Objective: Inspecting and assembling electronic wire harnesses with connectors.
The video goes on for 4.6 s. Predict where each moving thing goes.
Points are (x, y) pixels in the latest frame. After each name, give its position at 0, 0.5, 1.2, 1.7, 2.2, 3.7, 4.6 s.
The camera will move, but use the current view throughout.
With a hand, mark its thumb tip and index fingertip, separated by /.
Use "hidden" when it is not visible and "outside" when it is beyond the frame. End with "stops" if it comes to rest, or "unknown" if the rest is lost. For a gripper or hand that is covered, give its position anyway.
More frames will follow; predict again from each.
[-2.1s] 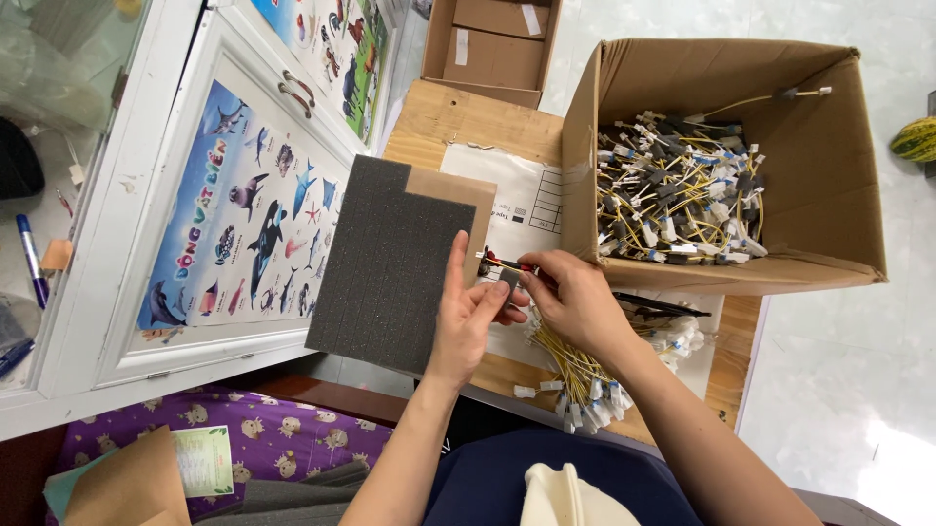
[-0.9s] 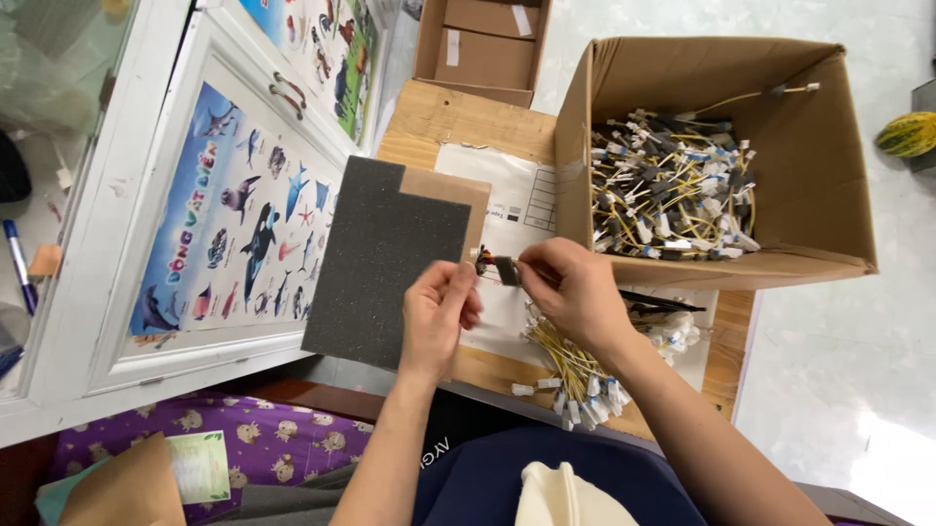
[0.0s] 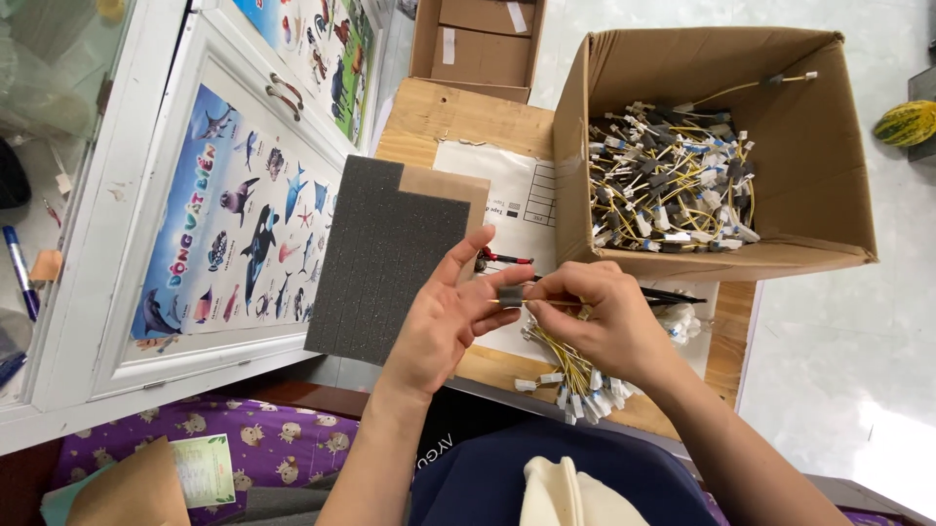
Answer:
yellow wire harness with white connectors: (526, 302) (583, 247) hidden hidden hidden hidden hidden
small gray foam piece: (510, 297) (568, 248) hidden hidden hidden hidden hidden
yellow wire harness with white connectors: hidden hidden (535, 283) (513, 256) stops
small gray foam piece: hidden hidden hidden hidden (395, 171) (503, 266) (501, 266)
left hand: (472, 276)/(491, 236) (525, 313)/(503, 248) (538, 275)/(542, 258) (429, 214)/(433, 211) (397, 177)/(385, 164) (502, 274)/(462, 239) (500, 276)/(469, 243)
right hand: (534, 307)/(533, 298) (601, 248)/(594, 241) (544, 288)/(534, 251) (516, 269)/(515, 251) (521, 276)/(516, 253) (520, 266)/(519, 251) (523, 265)/(520, 250)

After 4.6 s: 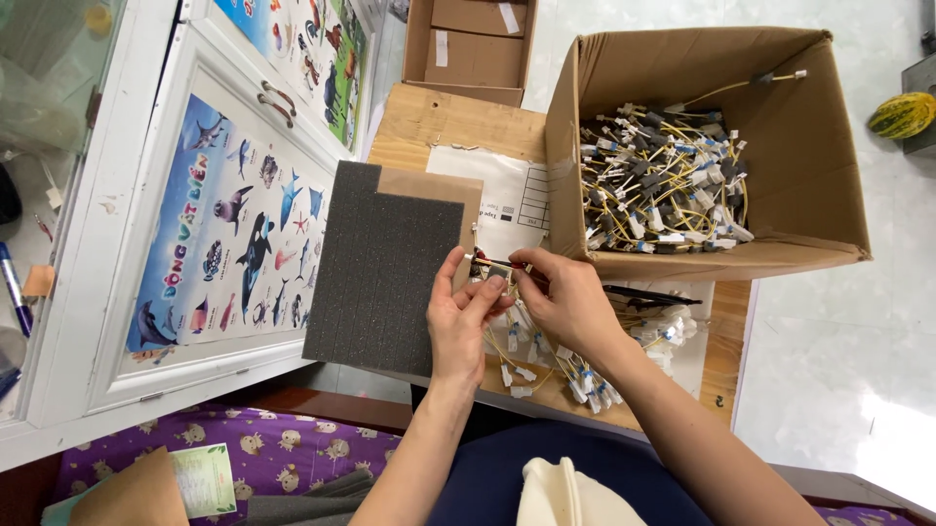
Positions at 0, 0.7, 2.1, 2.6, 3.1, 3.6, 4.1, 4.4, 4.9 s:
yellow wire harness with white connectors: (506, 264) (505, 265) (503, 313) (506, 311) (695, 187) hidden hidden hidden hidden
small gray foam piece: (497, 273) (497, 272) (489, 312) (584, 243) (697, 160) hidden hidden hidden hidden
yellow wire harness with white connectors: hidden hidden hidden hidden (529, 284) (494, 253) (502, 262) stops
small gray foam piece: hidden hidden hidden hidden hidden hidden hidden (452, 204) (441, 264)
left hand: (496, 283)/(464, 250) (497, 279)/(464, 249) (459, 276)/(482, 258) (502, 316)/(487, 247) (481, 297)/(489, 289) (467, 240)/(473, 236) (443, 222)/(445, 211) (442, 225)/(454, 211) (433, 269)/(421, 265)
right hand: (518, 272)/(515, 256) (517, 273)/(514, 258) (519, 317)/(518, 312) (522, 299)/(517, 303) (699, 188)/(697, 193) (499, 259)/(498, 250) (508, 273)/(511, 256) stops

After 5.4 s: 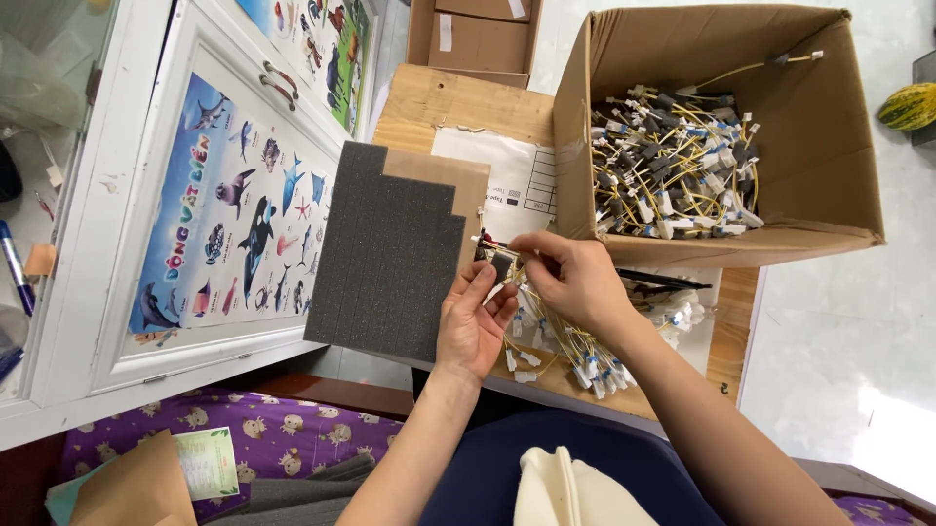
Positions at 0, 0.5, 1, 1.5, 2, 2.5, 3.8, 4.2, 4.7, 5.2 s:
yellow wire harness with white connectors: (507, 250) (510, 249) (513, 248) (518, 249) (524, 286) (523, 291) hidden hidden hidden hidden
small gray foam piece: (500, 266) (505, 259) (507, 260) (509, 255) (507, 289) (506, 290) hidden hidden hidden hidden
yellow wire harness with white connectors: hidden hidden hidden hidden hidden hidden (494, 274) (508, 244) stops
small gray foam piece: hidden hidden hidden hidden hidden hidden hidden hidden (447, 199) (445, 230)
yellow wire harness with white connectors: hidden hidden hidden hidden hidden hidden (540, 278) (537, 241) stops
left hand: (485, 273)/(485, 266) (495, 267)/(494, 262) (496, 268)/(493, 266) (480, 264)/(476, 272) (504, 286)/(510, 273) (475, 273)/(489, 239) (504, 280)/(512, 284) (450, 224)/(456, 242) (441, 220)/(448, 194) (432, 247)/(427, 247)
right hand: (529, 263)/(515, 245) (527, 271)/(526, 259) (525, 269)/(526, 258) (523, 258)/(526, 250) (526, 292)/(529, 285) (536, 304)/(535, 291) (521, 287)/(507, 275) (516, 242)/(520, 237) (528, 256)/(524, 243) (525, 258)/(523, 247)

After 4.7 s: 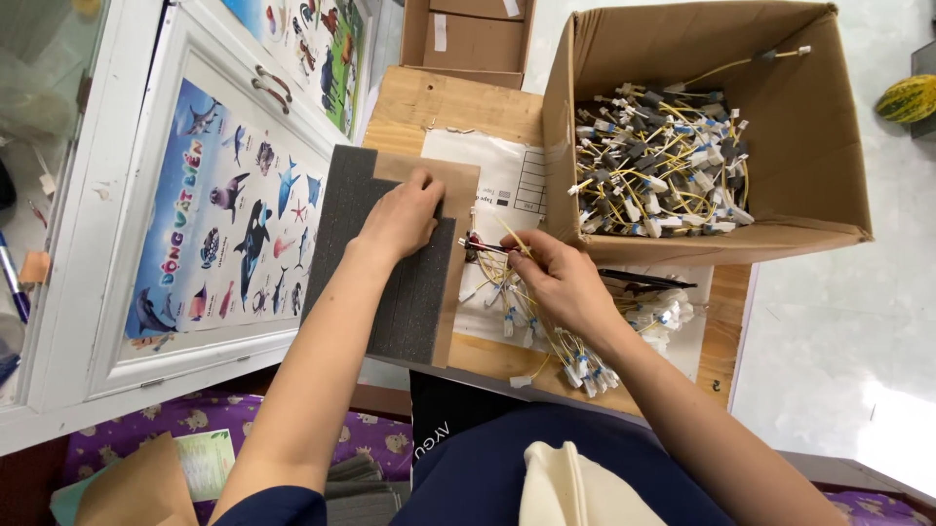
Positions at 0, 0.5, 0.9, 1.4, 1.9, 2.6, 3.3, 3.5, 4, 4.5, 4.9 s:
yellow wire harness with white connectors: (497, 248) (498, 246) (497, 247) (496, 248) (491, 263) (492, 275) (610, 178) hidden hidden hidden hidden
small gray foam piece: (434, 200) (430, 232) (490, 259) (491, 257) (480, 248) (482, 271) (599, 167) hidden hidden hidden hidden
yellow wire harness with white connectors: (522, 244) (523, 245) (521, 247) (521, 246) (530, 247) (531, 265) (648, 205) (722, 158) (490, 243) stops
small gray foam piece: hidden hidden hidden hidden hidden hidden hidden (414, 199) (409, 201) (414, 224) (488, 260)
left hand: (429, 222)/(436, 195) (418, 249)/(413, 249) (481, 271)/(477, 273) (485, 253)/(483, 262) (394, 229)/(490, 243) (420, 244)/(454, 207) (429, 231)/(413, 183) (415, 226)/(414, 187) (420, 219)/(402, 198) (419, 239)/(406, 237) (479, 272)/(473, 271)
right hand: (513, 256)/(509, 243) (510, 259)/(508, 247) (512, 258)/(510, 246) (510, 259)/(510, 244) (507, 262)/(510, 265) (509, 274)/(506, 278) (636, 191)/(617, 187) (700, 157)/(695, 156) (493, 249)/(486, 224) (494, 261)/(486, 194) (503, 255)/(493, 215)

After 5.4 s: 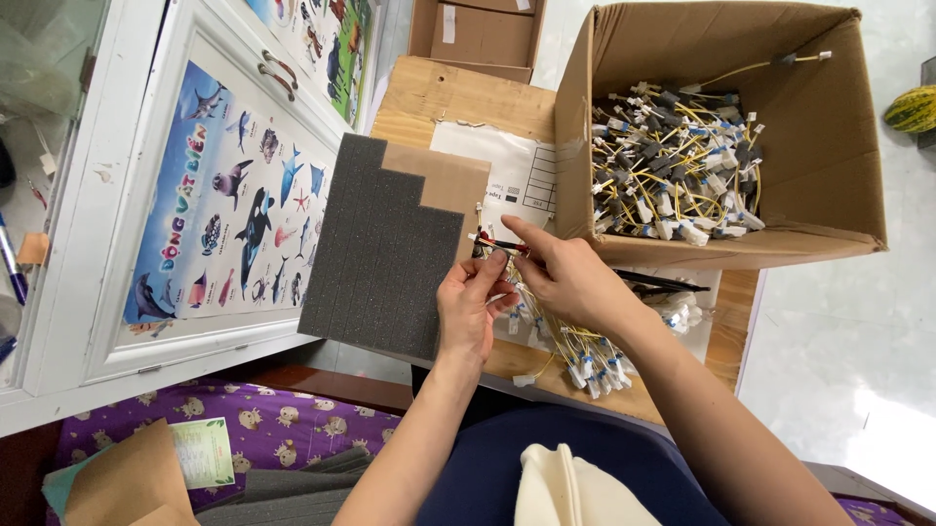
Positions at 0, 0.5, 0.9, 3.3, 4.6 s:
yellow wire harness with white connectors: (507, 245) (502, 262) (510, 277) hidden hidden
left hand: (494, 257)/(490, 262) (404, 231)/(497, 249) (493, 274)/(499, 236) unknown
right hand: (521, 262)/(507, 218) (519, 270)/(521, 259) (521, 287)/(521, 279) (624, 262)/(626, 265) (589, 267)/(579, 265)

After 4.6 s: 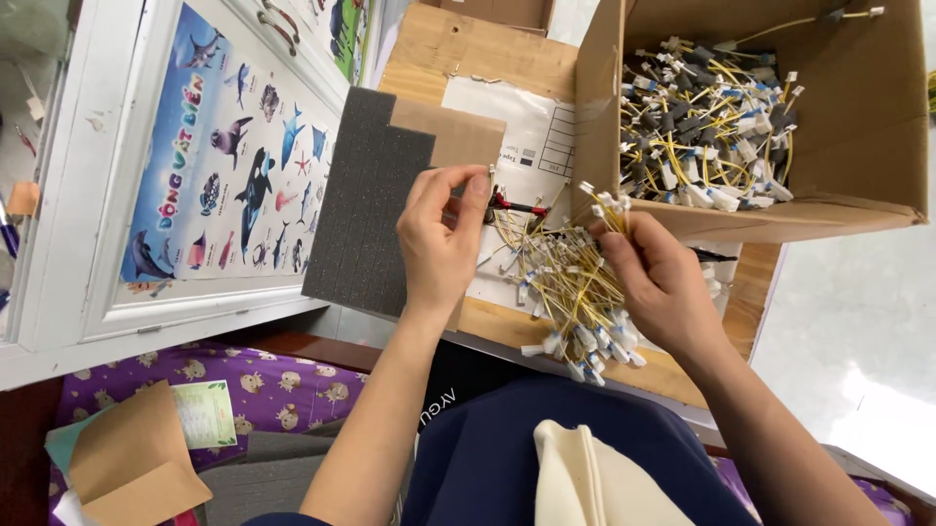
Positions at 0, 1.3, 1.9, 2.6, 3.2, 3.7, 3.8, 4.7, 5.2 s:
bunch of yellow wire harnesses: (616, 222) (579, 208) (560, 185) (544, 212) (548, 215) (553, 213) (558, 201) stops
small gray foam piece: hidden hidden hidden hidden (381, 102) (365, 96) (356, 93) (507, 236) (513, 224)
left hand: (486, 180)/(486, 171) (534, 219)/(547, 205) (489, 180)/(490, 186) (430, 155)/(431, 150) (371, 111)/(372, 103) (360, 106)/(364, 84) (355, 105)/(358, 78) (506, 244)/(476, 180) (514, 224)/(471, 173)
right hand: (607, 237)/(596, 235) (575, 213)/(556, 220) (528, 200)/(529, 200) (526, 215)/(539, 205) (529, 220)/(539, 208) (536, 216)/(540, 192) (540, 208)/(542, 201) (535, 216)/(544, 205) (535, 216)/(545, 201)

